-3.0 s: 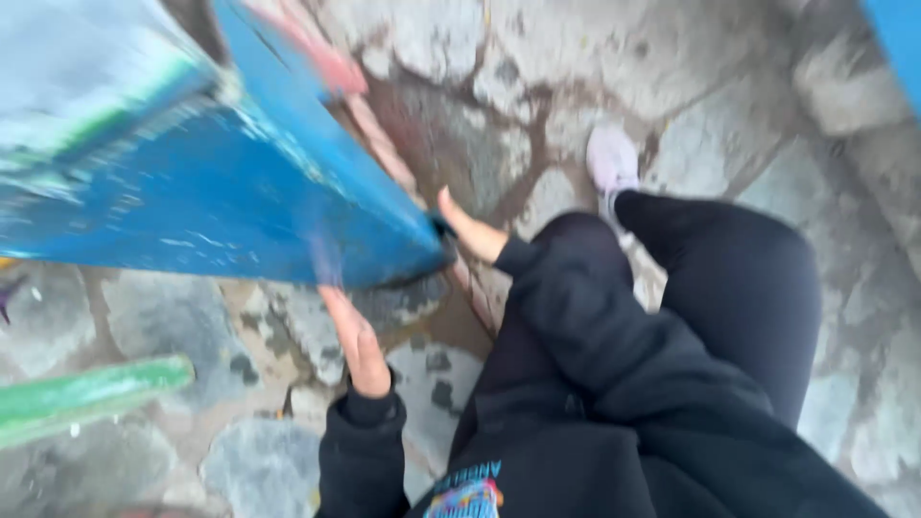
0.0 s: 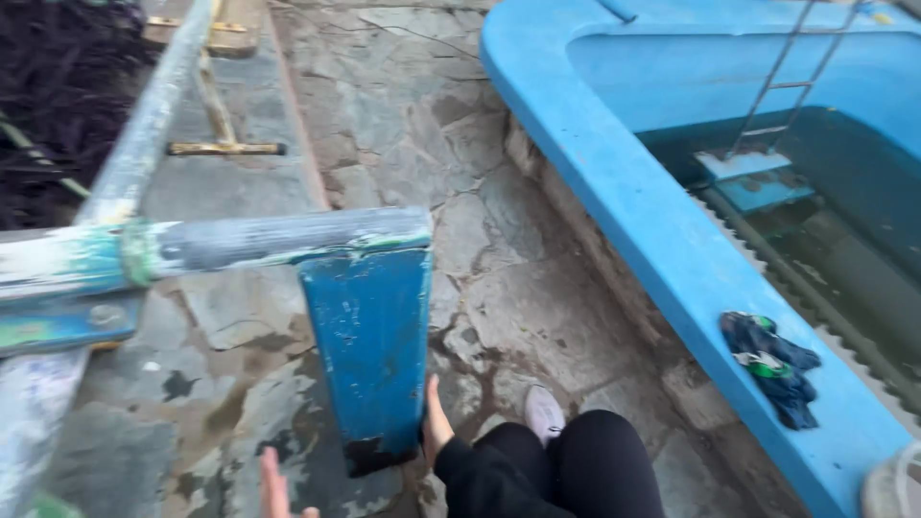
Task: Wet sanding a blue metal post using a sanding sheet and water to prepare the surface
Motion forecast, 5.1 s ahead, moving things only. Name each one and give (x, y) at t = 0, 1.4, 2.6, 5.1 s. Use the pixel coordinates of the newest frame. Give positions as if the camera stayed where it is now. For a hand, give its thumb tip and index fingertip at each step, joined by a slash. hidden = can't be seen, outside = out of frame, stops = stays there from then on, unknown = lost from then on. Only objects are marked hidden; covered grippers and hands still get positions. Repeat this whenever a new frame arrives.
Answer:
black sanding sheet: hidden (405, 437) (421, 459) outside
left hand: (318, 507)/(270, 463) outside/(288, 478) outside/(305, 488) unknown
right hand: (437, 385)/(410, 386) (411, 384)/(395, 394) (432, 392)/(411, 404) outside

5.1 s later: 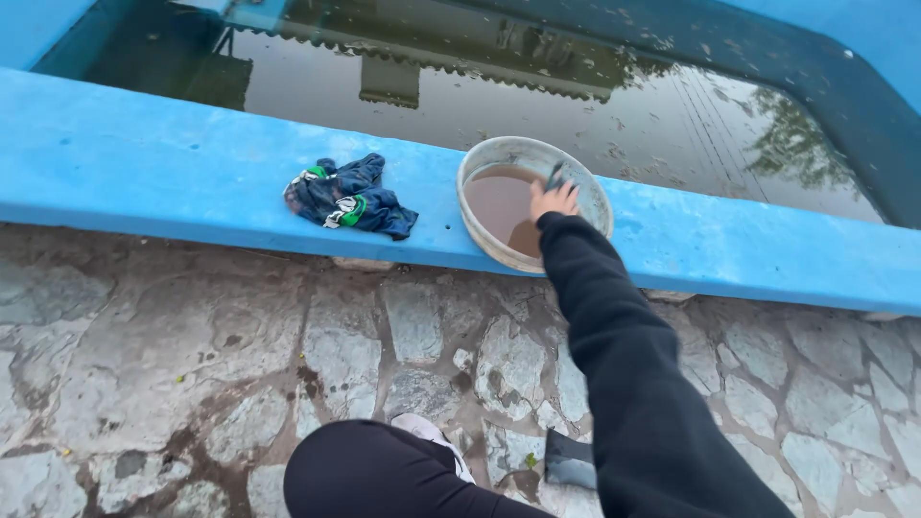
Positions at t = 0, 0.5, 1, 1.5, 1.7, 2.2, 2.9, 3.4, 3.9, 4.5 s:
black sanding sheet: (555, 178) (504, 210) (302, 175) outside outside outside outside outside outside outside
right hand: (536, 183)/(554, 184) (510, 160)/(515, 165) (342, 148)/(295, 156) outside outside outside outside outside outside outside

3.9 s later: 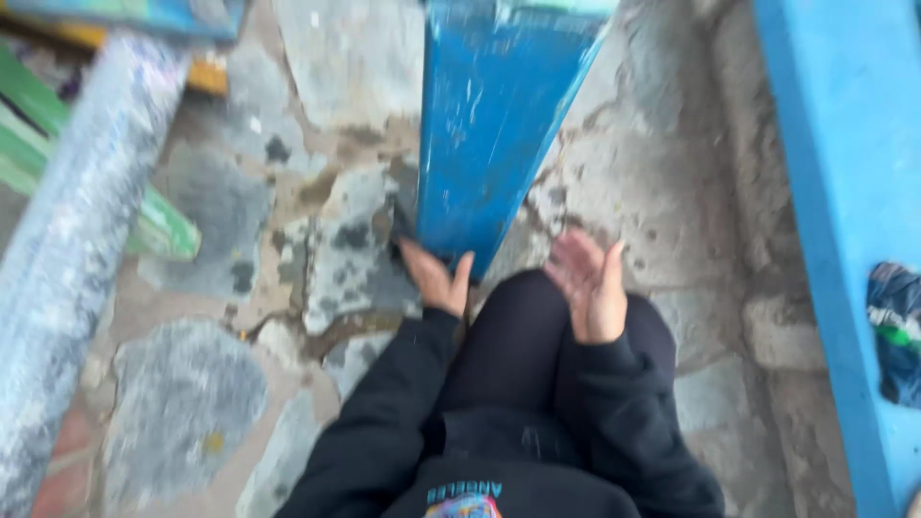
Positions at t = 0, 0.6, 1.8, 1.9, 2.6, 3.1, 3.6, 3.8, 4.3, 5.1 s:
black sanding sheet: (401, 230) (500, 106) (521, 89) (471, 26) (493, 3) (528, 195) (469, 187) (490, 86) (431, 77) (451, 94)
left hand: (474, 262)/(409, 242) (539, 217)/(499, 118) (533, 179)/(524, 72) (543, 169)/(514, 49) (535, 152)/(514, 34) (535, 243)/(534, 174) (511, 228)/(486, 162) (554, 160)/(494, 85) (509, 158)/(435, 93) (493, 175)/(432, 109)
right hand: (625, 247)/(570, 234) (628, 257)/(585, 239) (674, 254)/(626, 238) (683, 260)/(639, 243) (711, 258)/(667, 232) (721, 262)/(672, 239) (726, 265)/(671, 242) (717, 271)/(660, 247) (696, 291)/(634, 265) (758, 295)/(710, 261)

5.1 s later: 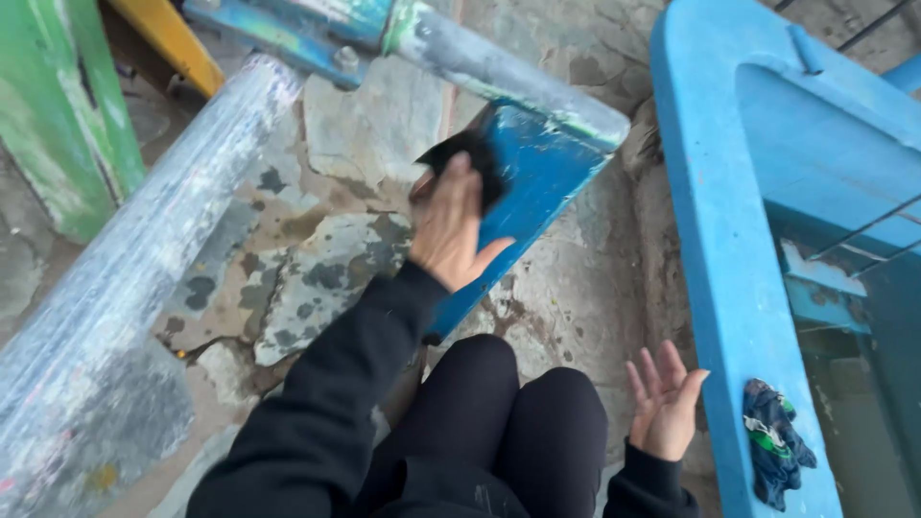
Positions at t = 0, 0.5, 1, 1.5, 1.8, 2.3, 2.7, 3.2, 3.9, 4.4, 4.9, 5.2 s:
black sanding sheet: (465, 170) (494, 153) (540, 227) (491, 271) (463, 236) (647, 332) outside outside outside hidden hidden hidden
navy cloth with green and white print: (774, 440) (774, 440) (774, 440) (774, 440) (774, 440) (774, 440) (774, 440) (774, 440) (853, 350) (471, 317) (515, 141) (500, 173)
left hand: (505, 245)/(469, 182) (524, 234)/(493, 163) (521, 290)/(544, 223) (495, 293)/(517, 273) (497, 266)/(520, 252) (696, 315)/(699, 317) (682, 359)/(684, 370) (549, 310)/(587, 330) (479, 326)/(524, 313) (383, 263)/(395, 240) (494, 171)/(472, 122) (432, 216)/(418, 186)
right hand: (706, 377)/(665, 346) (751, 390)/(719, 363) (718, 372)/(712, 351) (712, 376)/(717, 360) (688, 365)/(701, 346) (738, 405)/(708, 381) outside (786, 433)/(807, 462) outside (598, 300)/(583, 287) (528, 120)/(575, 84) (458, 156)/(459, 119)

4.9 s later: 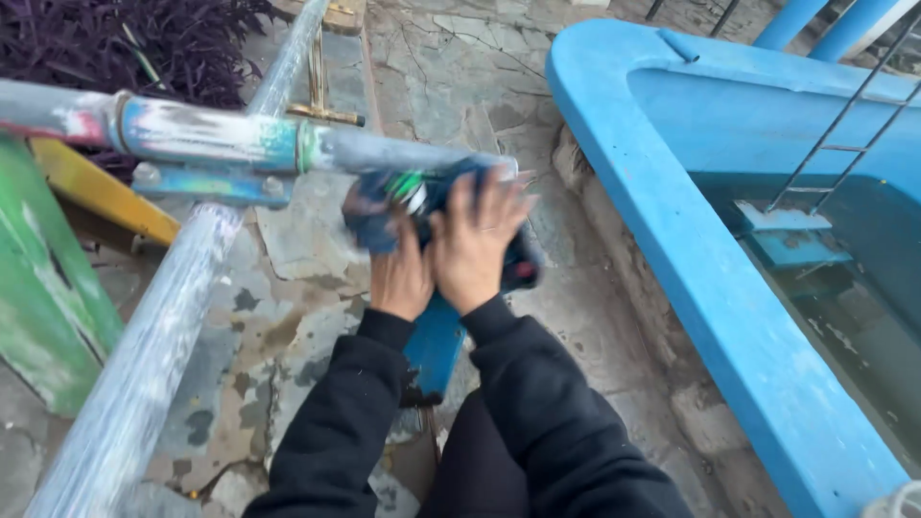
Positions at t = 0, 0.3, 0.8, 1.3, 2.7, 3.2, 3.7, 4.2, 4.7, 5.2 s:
navy cloth with green and white print: (436, 219) (437, 247) (420, 300) (451, 266) (460, 306) (438, 374) (435, 368) (476, 193) (434, 375) (464, 201)
left hand: (432, 243)/(399, 208) (389, 300)/(370, 276) (360, 333)/(355, 312) (438, 284)/(394, 263) (444, 311)/(403, 273) (434, 373)/(389, 347) (432, 401)/(407, 381) (398, 409)/(380, 379) (380, 444)/(364, 411) (415, 438)/(409, 408)
right hand: (438, 201)/(465, 163) (393, 244)/(383, 214) (420, 254)/(423, 224) (467, 274)/(477, 267) (500, 279)/(500, 269) (478, 359)/(479, 358) (467, 335)/(449, 355) (458, 203)/(478, 150) (451, 387)/(423, 381) (460, 175)/(501, 139)

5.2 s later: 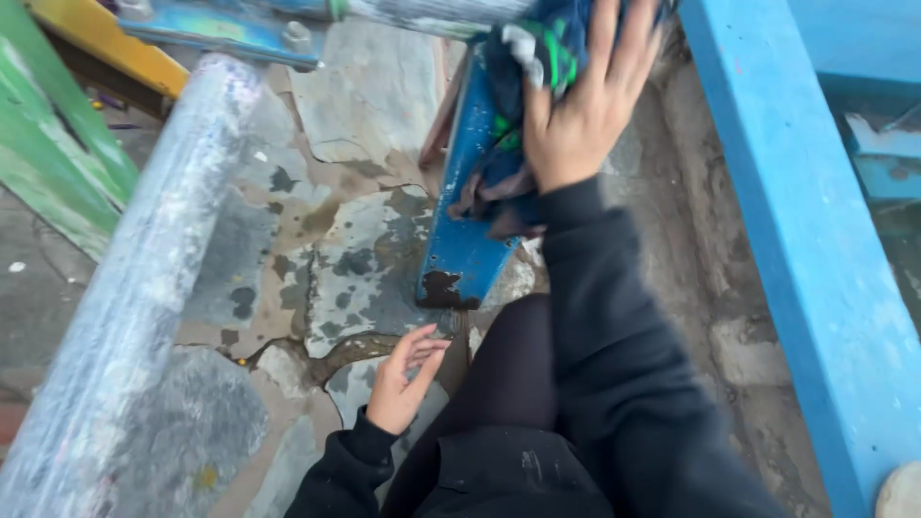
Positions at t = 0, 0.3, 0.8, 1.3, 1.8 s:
navy cloth with green and white print: (535, 101) (481, 262) (544, 1) (527, 69) (684, 290)
left hand: (439, 365)/(435, 334) (441, 369)/(439, 340) (427, 365)/(421, 329) (426, 380)/(411, 333) (160, 373)/(36, 334)
right hand: (535, 63)/(607, 8) (505, 241)/(529, 213) outside (552, 27)/outside (701, 281)/(701, 278)

